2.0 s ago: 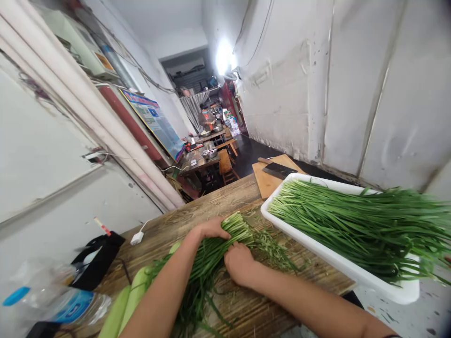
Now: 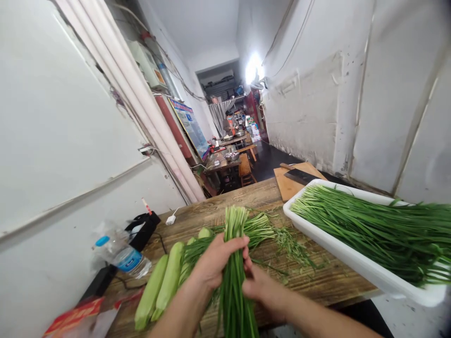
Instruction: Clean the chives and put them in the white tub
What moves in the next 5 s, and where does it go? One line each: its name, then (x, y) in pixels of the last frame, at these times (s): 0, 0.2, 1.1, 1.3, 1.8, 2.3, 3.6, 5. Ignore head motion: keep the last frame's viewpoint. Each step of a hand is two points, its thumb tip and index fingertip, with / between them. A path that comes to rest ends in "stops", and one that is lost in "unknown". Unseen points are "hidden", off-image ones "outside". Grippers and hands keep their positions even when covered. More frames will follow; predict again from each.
handful of green chives: (235, 277) (250, 284) (248, 294) (248, 297) (248, 298) (247, 293) (246, 292) (239, 303)
left hand: (250, 237)/(243, 250) (249, 248)/(256, 250) (265, 288)/(266, 291) (264, 284)/(258, 296) (268, 285)/(261, 297) (265, 282)/(259, 290) (264, 274)/(259, 281) (262, 295)/(255, 297)
right hand: (238, 278)/(224, 262) (236, 304)/(247, 318) (263, 263)/(271, 264) (267, 272)/(269, 266) (273, 262)/(278, 278) (273, 268)/(274, 265) (270, 267)/(274, 267) (266, 284)/(281, 293)

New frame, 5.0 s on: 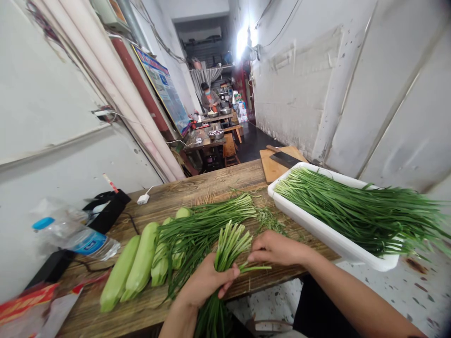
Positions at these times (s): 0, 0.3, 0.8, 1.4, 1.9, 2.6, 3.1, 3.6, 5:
handful of green chives: (220, 279) (217, 277) (226, 273) (231, 275) (234, 271) (233, 271) (238, 271) (233, 273) (229, 271)
left hand: (244, 270)/(236, 272) (239, 267)/(233, 268) (243, 255)/(239, 259) (252, 260)/(244, 271) (254, 262)/(246, 267) (252, 251)/(245, 269) (255, 252)/(251, 266) (251, 254)/(243, 271) (246, 259)/(240, 272)
right hand: (248, 260)/(261, 267) (270, 218)/(282, 235) (252, 245)/(254, 249) (262, 251)/(271, 257) (253, 236)/(263, 243) (261, 231)/(276, 245) (262, 247)/(262, 248) (268, 218)/(278, 229) (267, 237)/(272, 241)

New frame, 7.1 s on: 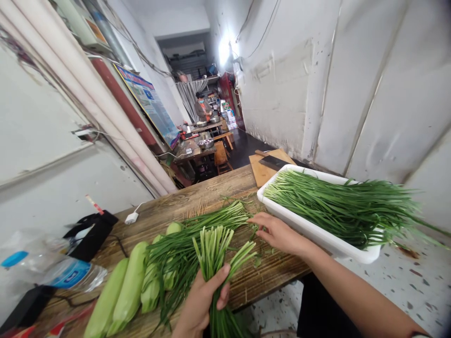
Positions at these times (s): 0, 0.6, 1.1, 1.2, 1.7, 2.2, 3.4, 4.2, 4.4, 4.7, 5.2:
handful of green chives: (216, 283) (226, 284) (227, 283) (228, 283) (228, 280) (226, 282) (228, 279) (225, 279) (227, 281) (223, 280) (227, 277)
left hand: (230, 265)/(227, 274) (241, 265)/(237, 269) (240, 260)/(240, 266) (241, 259)/(242, 266) (239, 258)/(237, 268) (240, 261)/(238, 267) (240, 256)/(238, 265) (242, 260)/(237, 266) (241, 262)/(236, 268) (238, 261)/(233, 263) (243, 257)/(239, 264)
right hand: (254, 232)/(254, 236) (236, 247)/(242, 248) (248, 245)/(246, 250) (248, 248)/(246, 250) (251, 239)/(254, 248) (247, 258)/(253, 264) (246, 247)/(255, 250) (245, 257)/(252, 259) (251, 239)/(262, 242) (248, 246)/(258, 250) (241, 251)/(246, 256)

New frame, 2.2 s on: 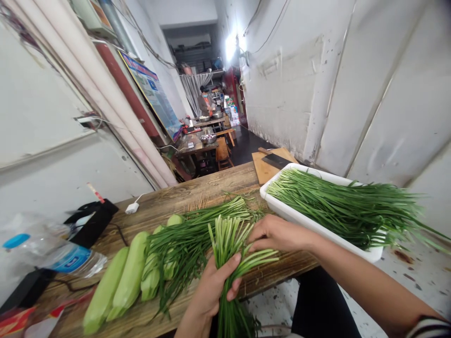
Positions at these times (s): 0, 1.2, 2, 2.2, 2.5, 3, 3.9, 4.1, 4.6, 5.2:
right hand: (250, 251)/(255, 257) (249, 240)/(257, 244) (247, 250)/(253, 253) (254, 233)/(264, 237) (251, 239)/(260, 244) (244, 244)/(248, 249) (249, 227)/(253, 227) (254, 216)/(263, 226) (255, 212)/(266, 224) (254, 225)/(261, 230)

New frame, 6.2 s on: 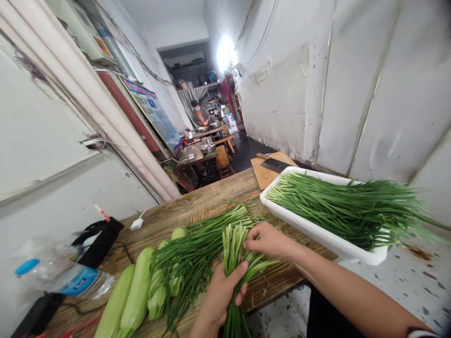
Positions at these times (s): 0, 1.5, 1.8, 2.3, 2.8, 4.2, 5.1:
handful of green chives: (235, 279) (232, 279) (229, 280) (228, 278) (231, 281) (224, 288) (230, 284)
left hand: (247, 261)/(243, 264) (246, 257)/(245, 269) (242, 258)/(242, 271) (243, 259)/(241, 267) (245, 262)/(244, 273) (239, 269)/(234, 272) (246, 267)/(241, 271)
right hand: (244, 247)/(250, 252) (255, 220)/(254, 225) (245, 234)/(246, 236) (245, 248)/(249, 252) (246, 251)/(250, 254) (255, 254)/(250, 245) (243, 248)/(251, 250)

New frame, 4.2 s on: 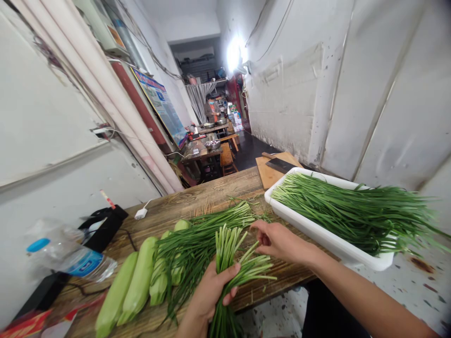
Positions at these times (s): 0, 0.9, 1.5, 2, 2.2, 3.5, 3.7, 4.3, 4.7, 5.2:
handful of green chives: (226, 280) (233, 277) (237, 273) (232, 272) (235, 272) (228, 274) (228, 274) (233, 273) stops
left hand: (241, 263)/(236, 266) (249, 262)/(243, 265) (253, 252)/(249, 257) (248, 254)/(246, 260) (250, 254)/(250, 262) (243, 258)/(240, 264) (243, 257)/(240, 262) (251, 256)/(248, 266) stops
right hand: (258, 250)/(253, 241) (248, 243)/(254, 245) (256, 226)/(266, 239) (256, 246)/(259, 250) (254, 233)/(260, 242) (269, 218)/(277, 230) (261, 225)/(273, 239) (243, 251)/(251, 254) (248, 246)/(254, 248) (255, 227)/(259, 233)

